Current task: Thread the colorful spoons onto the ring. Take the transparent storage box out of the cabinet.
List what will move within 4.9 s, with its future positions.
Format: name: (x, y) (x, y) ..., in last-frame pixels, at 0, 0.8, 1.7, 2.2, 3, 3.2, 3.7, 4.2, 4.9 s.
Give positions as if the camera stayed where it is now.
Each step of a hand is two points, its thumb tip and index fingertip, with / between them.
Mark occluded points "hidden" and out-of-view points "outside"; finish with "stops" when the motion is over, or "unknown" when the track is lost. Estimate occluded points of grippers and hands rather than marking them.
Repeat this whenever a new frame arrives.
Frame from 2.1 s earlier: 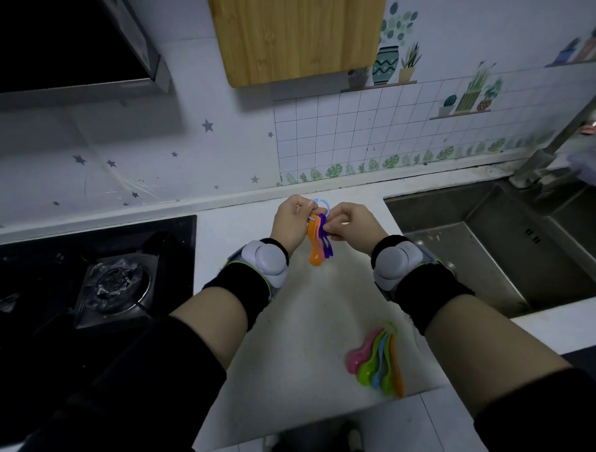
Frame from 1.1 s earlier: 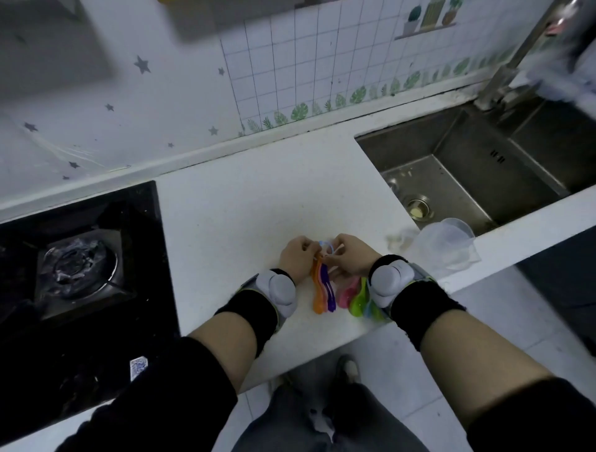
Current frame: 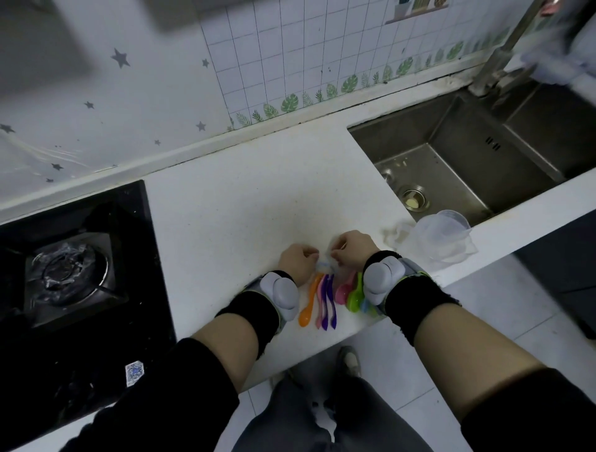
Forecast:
left hand: (315, 255)/(317, 253) (280, 111)/(284, 118) unknown
right hand: (333, 253)/(332, 256) (320, 115)/(314, 128) unknown

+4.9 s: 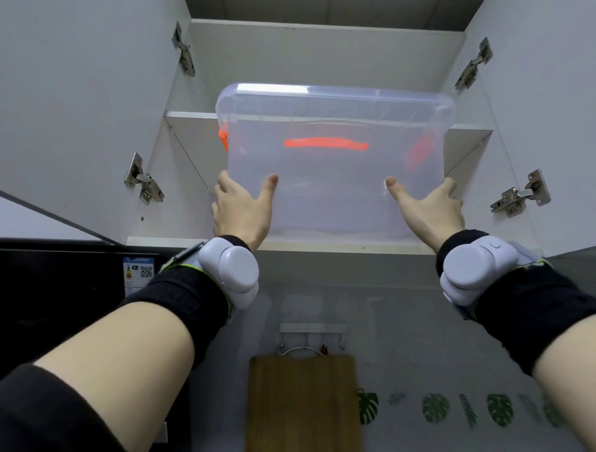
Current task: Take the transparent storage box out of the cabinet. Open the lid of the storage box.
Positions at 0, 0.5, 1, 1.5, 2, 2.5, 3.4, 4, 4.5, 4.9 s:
transparent storage box with orange latches: (335, 172) (338, 177) (348, 188) (329, 206) (313, 226) (331, 317) outside outside outside outside
transparent box lid with orange handle: (327, 141) (342, 100) (344, 88) (337, 94) (336, 118) (372, 260) outside outside outside outside
left hand: (276, 173)/(224, 169) (307, 202)/(210, 125) (297, 145)/(255, 53) (250, 97)/(214, 77) (176, 134)/(165, 153) (182, 173)/(172, 183) outside outside outside outside
right hand: (392, 177)/(439, 184) (363, 150)/(418, 27) (371, 162)/(411, 87) (374, 202)/(423, 132) (395, 170)/(436, 146) outside outside outside outside outside

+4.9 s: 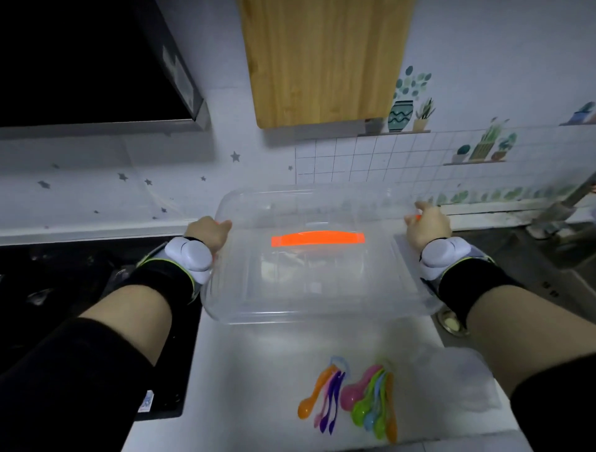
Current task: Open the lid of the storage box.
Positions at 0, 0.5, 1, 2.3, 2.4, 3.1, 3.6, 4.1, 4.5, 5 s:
transparent box lid with orange handle: (319, 243) (318, 252) (318, 253) (317, 251) (318, 250) (319, 213) (333, 143) (321, 123) (309, 149) (304, 183)
left hand: (228, 221)/(217, 234) (220, 225)/(217, 239) (217, 228)/(209, 241) (315, 263)/(308, 241) (307, 253)/(304, 239) (290, 200)/(308, 193) (322, 114)/(323, 82) (313, 38)/(295, 7) (292, 109)/(282, 91) (291, 152)/(282, 136)
right hand: (413, 216)/(416, 202) (408, 227)/(412, 217) (414, 230)/(412, 230) (322, 254)/(320, 243) (324, 253)/(321, 241) (329, 214)/(326, 203) (355, 153)/(348, 137) (349, 124)/(334, 120) (346, 130)/(346, 106) (343, 149)/(339, 139)

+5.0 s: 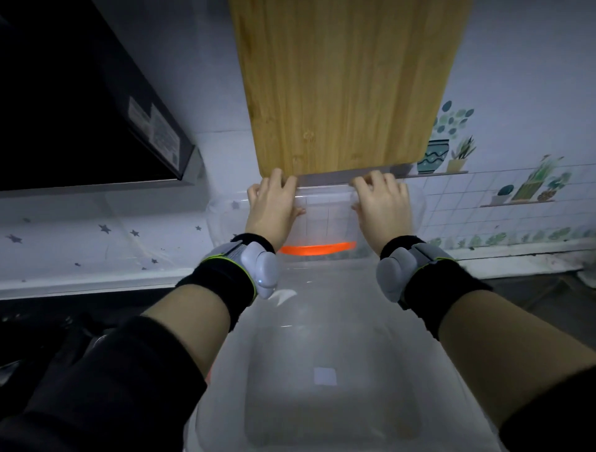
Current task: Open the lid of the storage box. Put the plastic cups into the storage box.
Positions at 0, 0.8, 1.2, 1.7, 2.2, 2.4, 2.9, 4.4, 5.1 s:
clear plastic measuring cups: outside outside outside outside outside outside outside outside (444, 293)
left hand: (301, 207)/(291, 187) (290, 220)/(293, 186) (294, 226)/(291, 189) (342, 234)/(337, 215) (470, 317)/(466, 301) (535, 378)/(544, 360) outside outside (448, 306)/(412, 262)
right hand: (366, 202)/(361, 189) (354, 208)/(344, 190) (348, 220)/(342, 186) (367, 240)/(358, 216) (477, 316)/(460, 294) (543, 377)/(525, 356) outside outside (514, 275)/(525, 295)

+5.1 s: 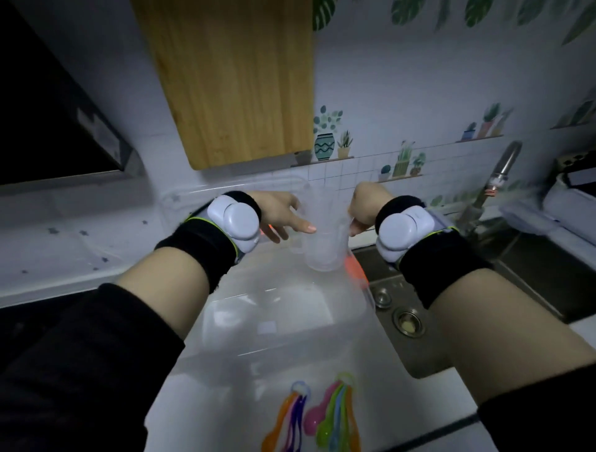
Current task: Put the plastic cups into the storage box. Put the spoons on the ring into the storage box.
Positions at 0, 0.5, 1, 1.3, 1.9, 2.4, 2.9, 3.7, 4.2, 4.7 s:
clear plastic measuring cups: (325, 231) (303, 262) (305, 276) stops
left hand: (315, 230)/(302, 213) (290, 275)/(284, 256) (295, 284)/(286, 269) (295, 284)/(288, 271) (293, 279)/(285, 261) (298, 265)/(293, 254) (362, 304)/(378, 294) (316, 374)/(324, 361) (296, 394)/(308, 373) (304, 385)/(305, 383)
right hand: (358, 209)/(358, 217) (324, 256)/(328, 257) (324, 267)/(326, 267) (325, 267)/(327, 267) (320, 271)/(323, 266) (325, 262)/(315, 260) (397, 305)/(379, 293) (360, 373)/(354, 365) (334, 388)/(344, 368) (332, 389)/(344, 379)

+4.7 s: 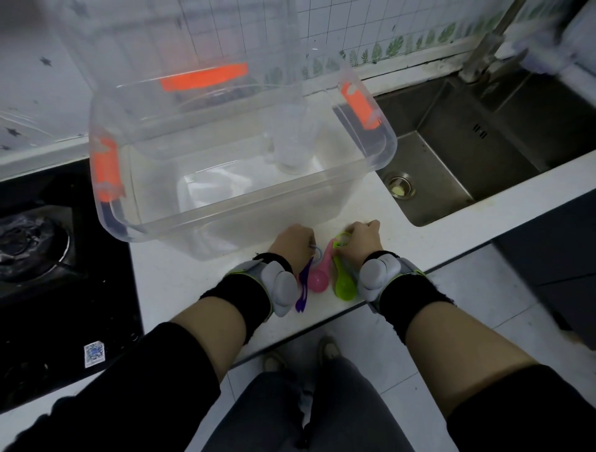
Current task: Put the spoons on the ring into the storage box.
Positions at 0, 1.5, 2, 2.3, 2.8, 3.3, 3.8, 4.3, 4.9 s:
orange, pink and purple spoons on a blue ring: (302, 284) (414, 194) (355, 7) outside (214, 111) (223, 182) (232, 208) stops
pink, green, blue and orange spoons on a green ring: (339, 272) (461, 206) (412, 51) (318, 38) (262, 126) (265, 171) (270, 202) stops
left hand: (308, 244)/(308, 243) (427, 158)/(411, 167) outside outside (205, 55)/(206, 63) (222, 141)/(225, 146) (230, 173)/(233, 172) (230, 172)/(231, 178) (221, 161)/(223, 163)
right hand: (337, 246)/(348, 236) (450, 163)/(456, 153) outside outside (261, 77)/(258, 79) (250, 143)/(249, 140) (252, 179)/(249, 175) (250, 177)/(250, 178) (250, 157)/(249, 163)

